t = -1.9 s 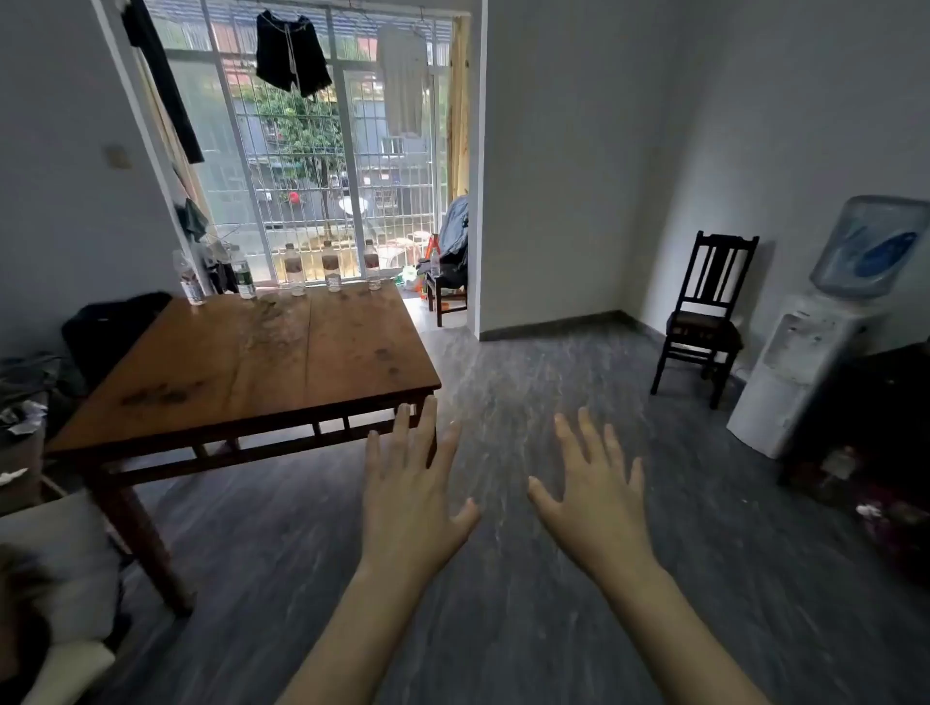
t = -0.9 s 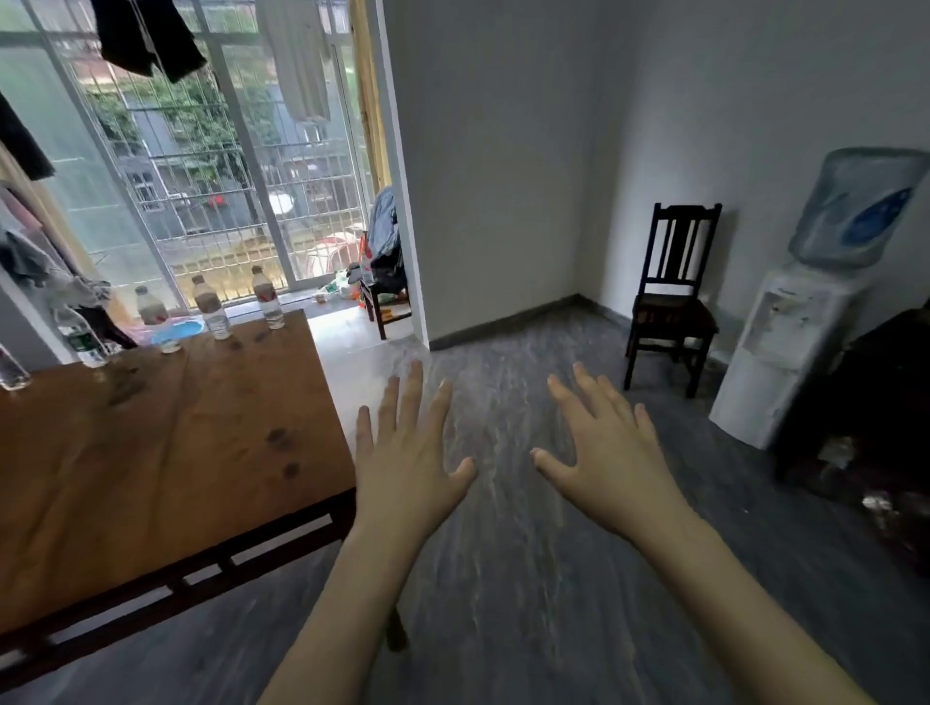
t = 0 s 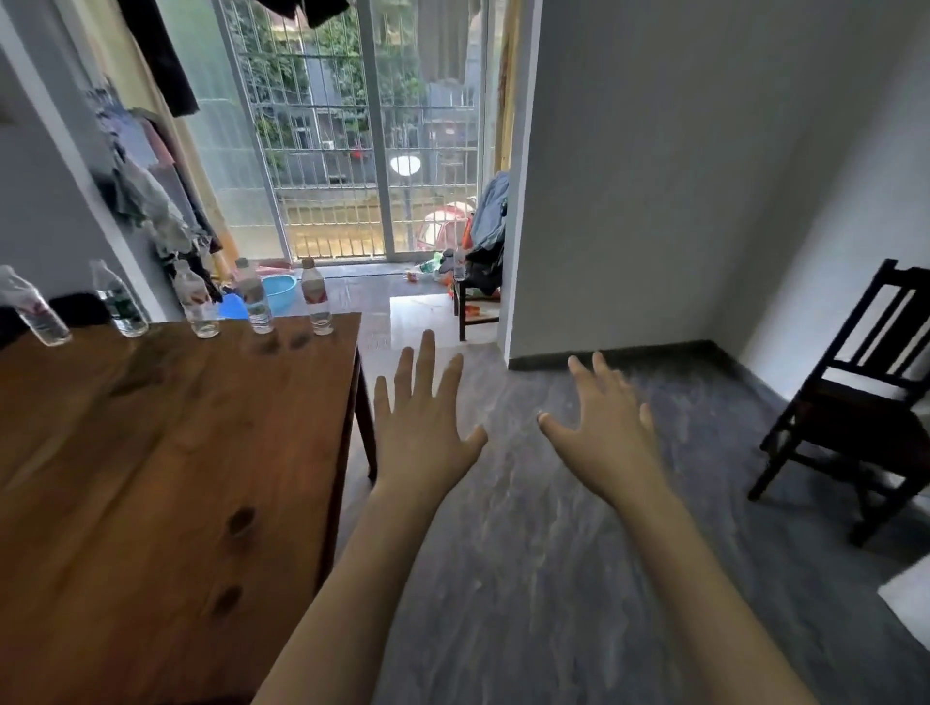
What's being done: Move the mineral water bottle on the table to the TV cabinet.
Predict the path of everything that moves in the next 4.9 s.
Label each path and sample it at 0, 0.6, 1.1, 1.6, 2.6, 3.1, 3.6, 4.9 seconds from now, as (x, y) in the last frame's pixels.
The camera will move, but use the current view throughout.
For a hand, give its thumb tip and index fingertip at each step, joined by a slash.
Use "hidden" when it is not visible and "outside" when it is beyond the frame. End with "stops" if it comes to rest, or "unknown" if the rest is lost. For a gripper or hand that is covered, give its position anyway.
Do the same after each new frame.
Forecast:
clear water bottle with white cap and red label: (317, 298) (317, 298) (317, 298) (317, 298) (317, 298) (313, 296) (312, 297) (345, 209)
left hand: (487, 416)/(459, 344) (455, 311)/(430, 273) (454, 259)/(431, 236) (390, 247)/(365, 230) (327, 261)/(295, 261) (326, 281)/(287, 278) (322, 280)/(299, 276) (360, 199)/(335, 188)
right hand: (542, 409)/(576, 354) (506, 302)/(514, 265) (490, 253)/(489, 226) (418, 233)/(411, 215) (333, 254)/(311, 246) (321, 262)/(300, 257) (325, 268)/(305, 265) (355, 237)/(353, 253)

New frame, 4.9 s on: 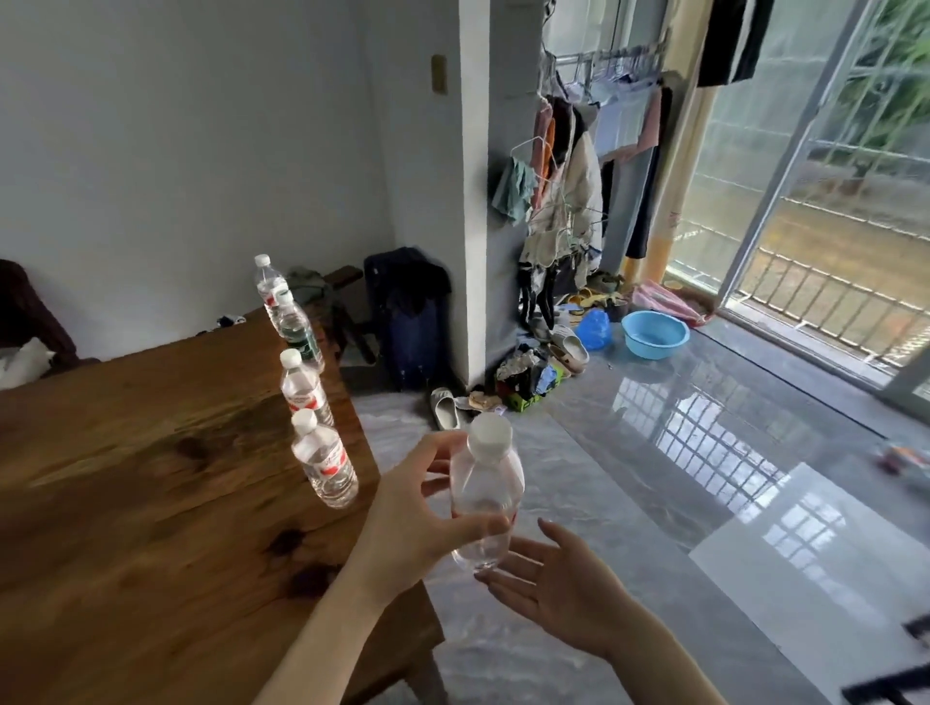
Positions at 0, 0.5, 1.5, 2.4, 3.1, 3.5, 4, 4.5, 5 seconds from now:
clear water bottle with white cap and red label: (485, 494) (668, 539) hidden hidden hidden hidden hidden hidden hidden
left hand: (515, 529)/(482, 438) (694, 596)/(678, 477) unknown
right hand: (529, 527)/(493, 552) (691, 602)/(634, 602) unknown

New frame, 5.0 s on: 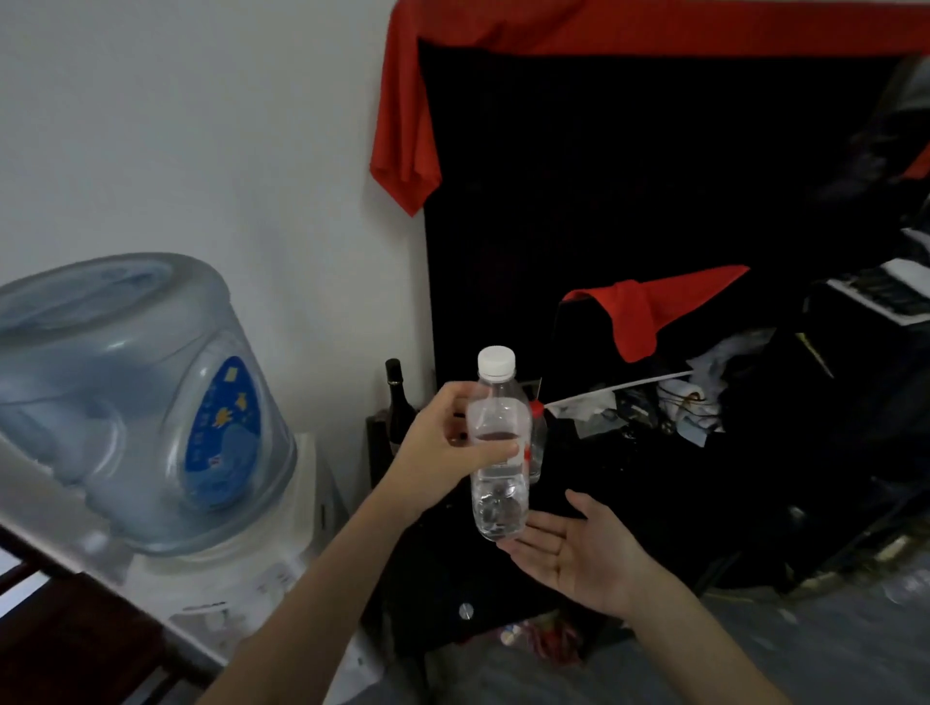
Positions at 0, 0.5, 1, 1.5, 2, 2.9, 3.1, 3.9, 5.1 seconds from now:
clear water bottle with white cap and red label: (498, 445) (467, 388) (450, 413) (465, 432) (473, 435) (476, 443) (476, 443) hidden hidden
left hand: (515, 449)/(493, 395) (476, 422)/(462, 376) (468, 440)/(453, 408) (481, 459)/(465, 430) (485, 466)/(471, 436) (417, 378)/(400, 354) (400, 346)/(374, 306) (37, 498)/outside unknown
right hand: (561, 493)/(513, 528) (513, 443)/(481, 470) (495, 469)/(471, 489) (496, 467)/(488, 483) (500, 473)/(485, 496) (477, 367)/(478, 353) (454, 347)/(454, 306) (145, 422)/(137, 344) unknown

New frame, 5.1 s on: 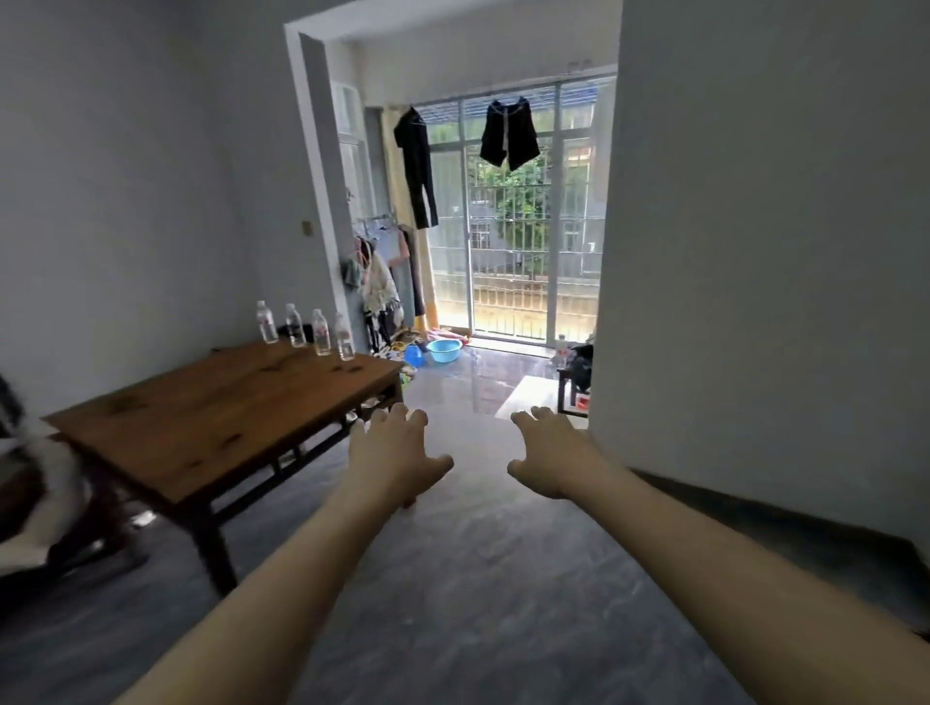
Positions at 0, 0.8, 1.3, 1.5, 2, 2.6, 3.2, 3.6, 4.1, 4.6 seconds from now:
left hand: (452, 456)/(425, 422) (358, 412)/(336, 390) (403, 355)/(386, 339) (405, 354)/(391, 339) (415, 331)/(406, 321) (450, 304)/(442, 296) (435, 291)/(425, 286) (401, 283)/(390, 281) (374, 296)/(361, 298) (365, 313)/(354, 317)
right hand: (509, 462)/(513, 413) (403, 402)/(407, 370) (436, 358)/(437, 338) (437, 351)/(439, 335) (435, 323)/(439, 311) (473, 295)/(476, 285) (449, 288)/(446, 281) (416, 279)/(411, 275) (383, 297)/(374, 298) (361, 319)/(352, 323)

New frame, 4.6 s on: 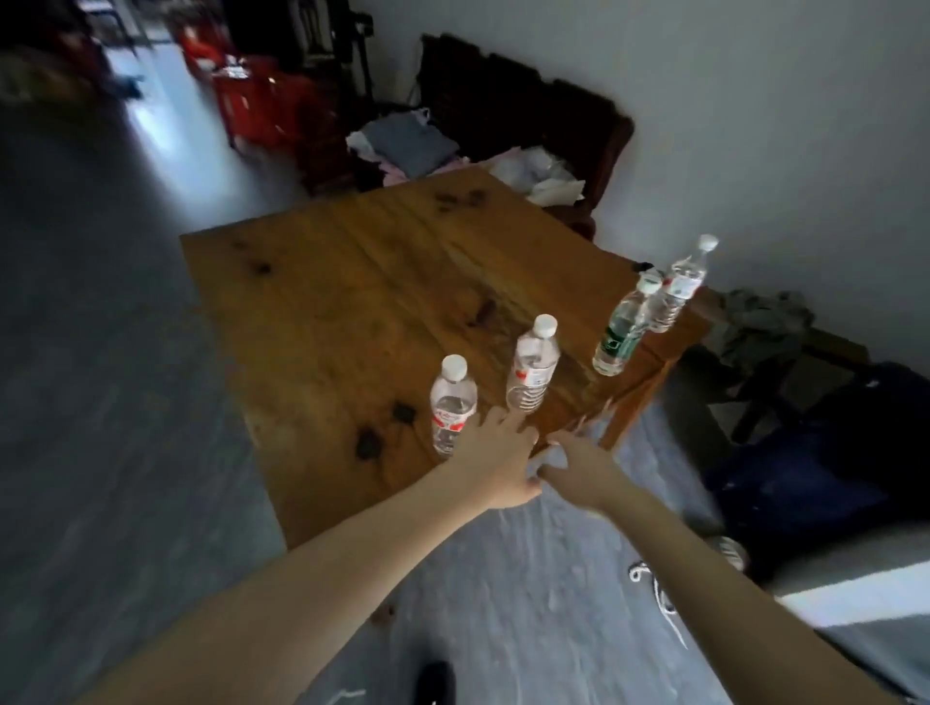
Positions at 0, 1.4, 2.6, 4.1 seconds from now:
clear water bottle with white cap and red label: (452, 406) (454, 410) (356, 413) outside
left hand: (544, 477)/(532, 436) (460, 429)/(453, 395) (386, 433)/(344, 373) unknown
right hand: (540, 467)/(545, 443) (480, 458)/(485, 438) (400, 433)/(369, 464) outside

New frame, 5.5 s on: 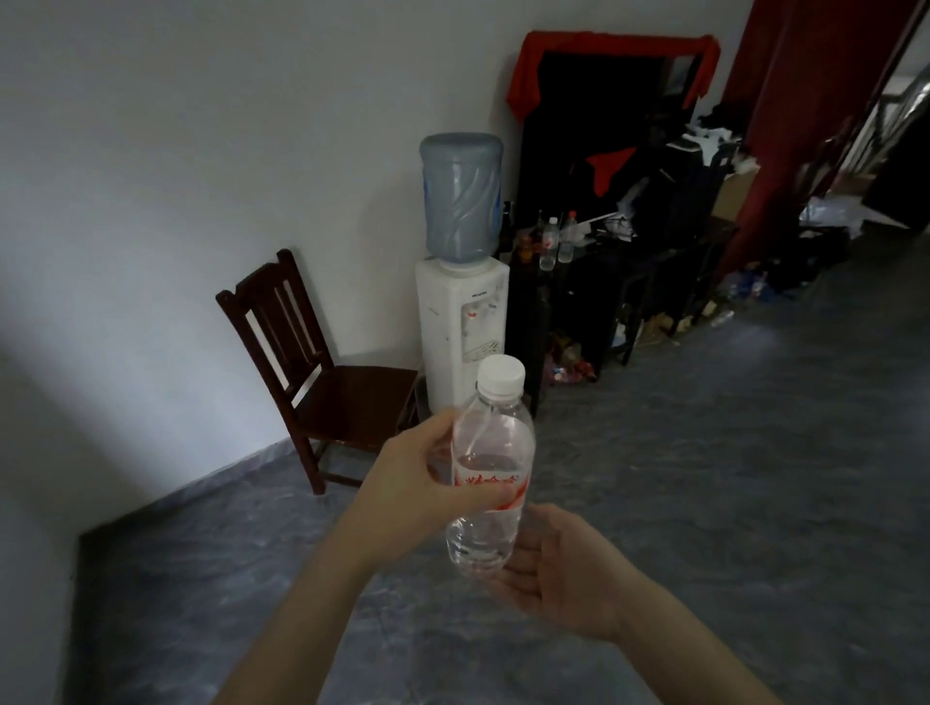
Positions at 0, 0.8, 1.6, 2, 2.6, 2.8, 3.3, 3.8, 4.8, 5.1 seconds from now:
clear water bottle with white cap and red label: (490, 465) (626, 246) (596, 190) (621, 178) (633, 178) (625, 176) (604, 195) (592, 217) (593, 231) (595, 230)
left hand: (511, 492)/(501, 425) (637, 257)/(617, 233) (596, 202)/(590, 186) (620, 190)/(613, 176) (636, 188)/(624, 179) (627, 187)/(618, 179) (607, 205)/(596, 200) (597, 225)/(583, 225) (595, 244)/(583, 235) (578, 222)/(569, 215)
right hand: (517, 514)/(476, 542) (627, 317)/(600, 330) (595, 242)/(579, 255) (620, 225)/(610, 233) (630, 222)/(621, 233) (618, 217)/(612, 233) (601, 231)/(599, 243) (590, 249)/(589, 255) (592, 246)/(592, 253) (593, 217)/(598, 216)

